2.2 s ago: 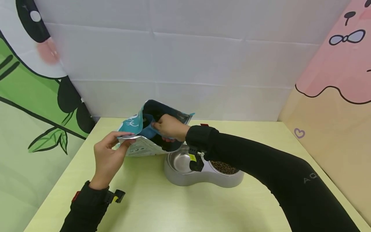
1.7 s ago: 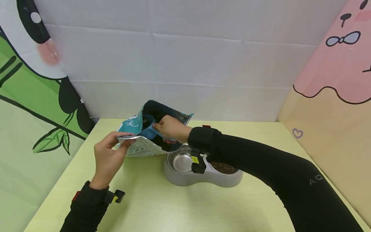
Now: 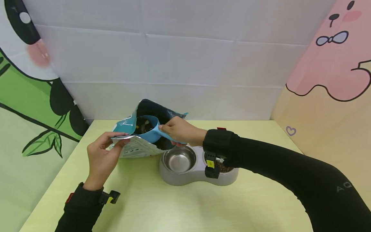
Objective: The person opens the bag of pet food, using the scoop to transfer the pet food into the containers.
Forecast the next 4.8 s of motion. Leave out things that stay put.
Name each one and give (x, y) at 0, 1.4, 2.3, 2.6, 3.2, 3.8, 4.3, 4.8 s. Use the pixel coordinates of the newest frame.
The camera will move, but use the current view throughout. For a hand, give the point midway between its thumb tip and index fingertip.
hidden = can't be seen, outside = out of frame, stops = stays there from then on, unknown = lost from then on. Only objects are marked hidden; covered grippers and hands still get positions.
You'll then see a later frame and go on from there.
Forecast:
blue plastic scoop: (154, 131) (163, 128) (165, 126) (166, 125) (165, 125) (168, 123) (173, 123) (179, 124)
right hand: (159, 134) (170, 134) (173, 132) (174, 131) (175, 129) (180, 128) (185, 127) (193, 128)

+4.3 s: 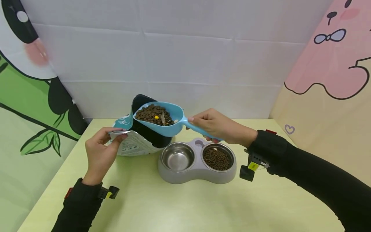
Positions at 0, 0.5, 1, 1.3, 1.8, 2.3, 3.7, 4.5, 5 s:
blue plastic scoop: (171, 120) (177, 121) (189, 118) (196, 117) (208, 117) (214, 116) (216, 142) (208, 149) (207, 149)
right hand: (183, 124) (191, 125) (202, 123) (209, 123) (220, 123) (226, 124) (226, 146) (219, 153) (218, 153)

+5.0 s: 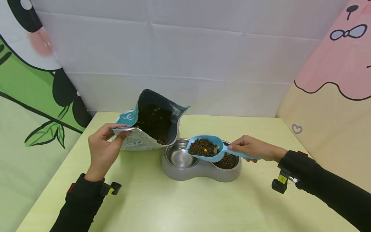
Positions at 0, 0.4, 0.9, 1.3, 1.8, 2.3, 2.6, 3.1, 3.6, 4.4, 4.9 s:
blue plastic scoop: (215, 148) (214, 149) (213, 151) (213, 150) (212, 149) (211, 149) (211, 148) (210, 147) (210, 146) (208, 143) (209, 142)
right hand: (226, 152) (223, 152) (222, 152) (221, 151) (219, 149) (216, 148) (216, 147) (216, 146) (216, 145) (212, 143) (214, 142)

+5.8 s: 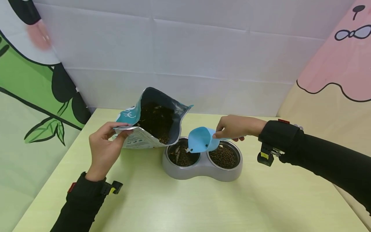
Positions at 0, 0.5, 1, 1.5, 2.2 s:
right hand: (210, 140) (210, 140) (213, 137) (222, 136) unknown

